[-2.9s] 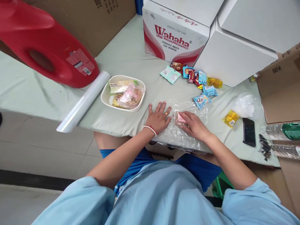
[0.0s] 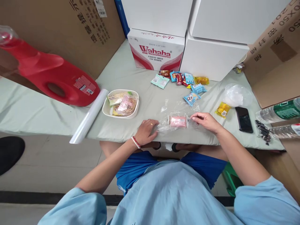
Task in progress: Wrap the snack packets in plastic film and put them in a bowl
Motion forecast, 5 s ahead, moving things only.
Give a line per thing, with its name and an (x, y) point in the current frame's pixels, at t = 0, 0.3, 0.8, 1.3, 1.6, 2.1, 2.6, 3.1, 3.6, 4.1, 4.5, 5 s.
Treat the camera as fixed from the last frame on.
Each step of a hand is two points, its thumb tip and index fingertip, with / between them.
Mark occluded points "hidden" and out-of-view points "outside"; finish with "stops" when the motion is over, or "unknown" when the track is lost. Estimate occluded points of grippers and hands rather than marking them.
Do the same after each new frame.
clear plastic film sheet: (176, 121) (176, 119) (176, 117) (175, 116) (175, 116) (172, 115) (174, 117) (174, 119) (178, 122) (179, 121) (180, 120) (184, 120)
left hand: (157, 131)/(159, 125) (161, 129)/(161, 124) (159, 117)/(157, 124) (156, 118)/(155, 123) (156, 118)/(155, 121) (176, 129)/(181, 123) (178, 124)/(180, 121) (177, 125)/(179, 124) (158, 122)/(162, 120) (167, 122)/(164, 121) (172, 121)/(172, 123) (179, 125)/(177, 117)
right hand: (192, 118)/(190, 119) (189, 115)/(190, 117) (189, 112)/(192, 118) (192, 110)/(190, 110) (178, 115)/(178, 115) (176, 115)/(176, 117) (174, 107)/(173, 100) (177, 118)/(175, 118) (179, 126)/(171, 124) (177, 126)/(171, 125) (178, 125)/(171, 127) (197, 124)/(192, 121)

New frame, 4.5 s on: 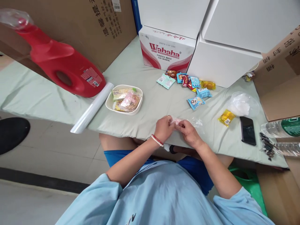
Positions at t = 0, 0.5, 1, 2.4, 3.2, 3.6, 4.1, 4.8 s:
pink snack packet: (177, 123) (181, 124) (181, 125) (176, 122) (183, 119) (162, 133) (141, 114) (121, 95)
clear plastic film sheet: (181, 124) (185, 124) (185, 125) (175, 120) (183, 119) (162, 133) (141, 114) (121, 95)
left hand: (172, 123)/(173, 125) (179, 128)/(178, 120) (177, 129)/(181, 120) (175, 131)/(177, 130) (173, 123)/(170, 112) (164, 132)/(163, 129) unknown
right hand: (178, 128)/(171, 129) (198, 130)/(193, 126) (198, 123)/(199, 124) (176, 117)/(175, 119) (183, 122)/(182, 118) (175, 130)/(175, 123) (195, 129)/(192, 128) (194, 129)/(192, 128)

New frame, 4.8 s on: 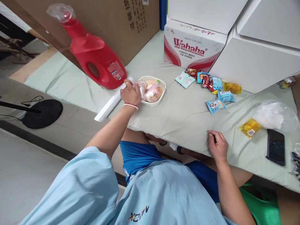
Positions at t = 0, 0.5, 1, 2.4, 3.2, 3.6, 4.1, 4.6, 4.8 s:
clear plastic film sheet: hidden hidden hidden hidden (186, 136) (186, 131) (189, 139) stops
left hand: (135, 83)/(130, 82) (137, 90)/(137, 84) (136, 92)/(135, 82) (156, 120)/(157, 113) (182, 129)/(179, 131) (180, 126)/(176, 129) (184, 128)/(179, 126) (197, 140)/(192, 127) (190, 136)/(188, 126)

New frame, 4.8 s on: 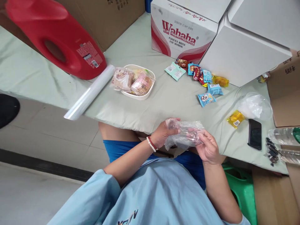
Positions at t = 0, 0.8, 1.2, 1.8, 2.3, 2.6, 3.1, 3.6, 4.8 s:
clear plastic film sheet: (184, 134) (182, 126) (184, 127) (180, 130) (178, 132) (182, 133) (184, 123) (185, 122) (179, 110)
left hand: (183, 131)/(180, 121) (162, 112)/(163, 110) (165, 112)/(169, 109) (169, 117)/(173, 114) (168, 116)/(170, 119) (170, 117)/(171, 120) (162, 119)/(167, 117) (163, 118)/(166, 119) (165, 101)/(163, 104)
right hand: (199, 134)/(197, 135) (203, 126)/(204, 129) (207, 115)/(206, 113) (189, 121)/(188, 120) (190, 126)/(188, 128) (188, 122)/(186, 120) (191, 116)/(191, 116) (174, 129)/(172, 126) (199, 109)/(201, 113)

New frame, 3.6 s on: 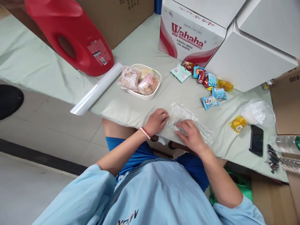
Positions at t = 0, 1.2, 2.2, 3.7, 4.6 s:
clear plastic film sheet: (188, 124) (184, 112) (184, 124) (182, 118) (182, 118)
left hand: (166, 119)/(170, 119) (170, 102)/(167, 105) (172, 114)/(165, 117) (172, 111)/(172, 99) (172, 110)/(172, 99)
right hand: (178, 130)/(175, 127) (203, 112)/(205, 116) (208, 114)/(209, 116) (207, 96)/(207, 92) (200, 81)/(203, 70)

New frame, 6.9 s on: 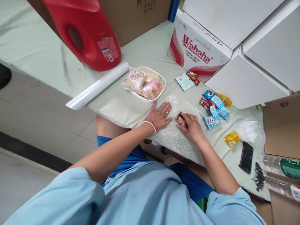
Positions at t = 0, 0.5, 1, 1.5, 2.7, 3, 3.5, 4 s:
brown snack packet: (192, 75) (192, 75) (191, 75) hidden (183, 118) (184, 119) (188, 123) (188, 123)
left hand: (173, 117)/(173, 106) (173, 117)/(173, 106) (172, 118)/(173, 106) (173, 117)/(173, 106) (172, 117)/(173, 106) (172, 116)/(174, 106) (164, 121)/(170, 112) (157, 132)/(159, 134)
right hand: (181, 123)/(181, 113) (180, 122)/(179, 114) (192, 80)/(194, 72) unknown

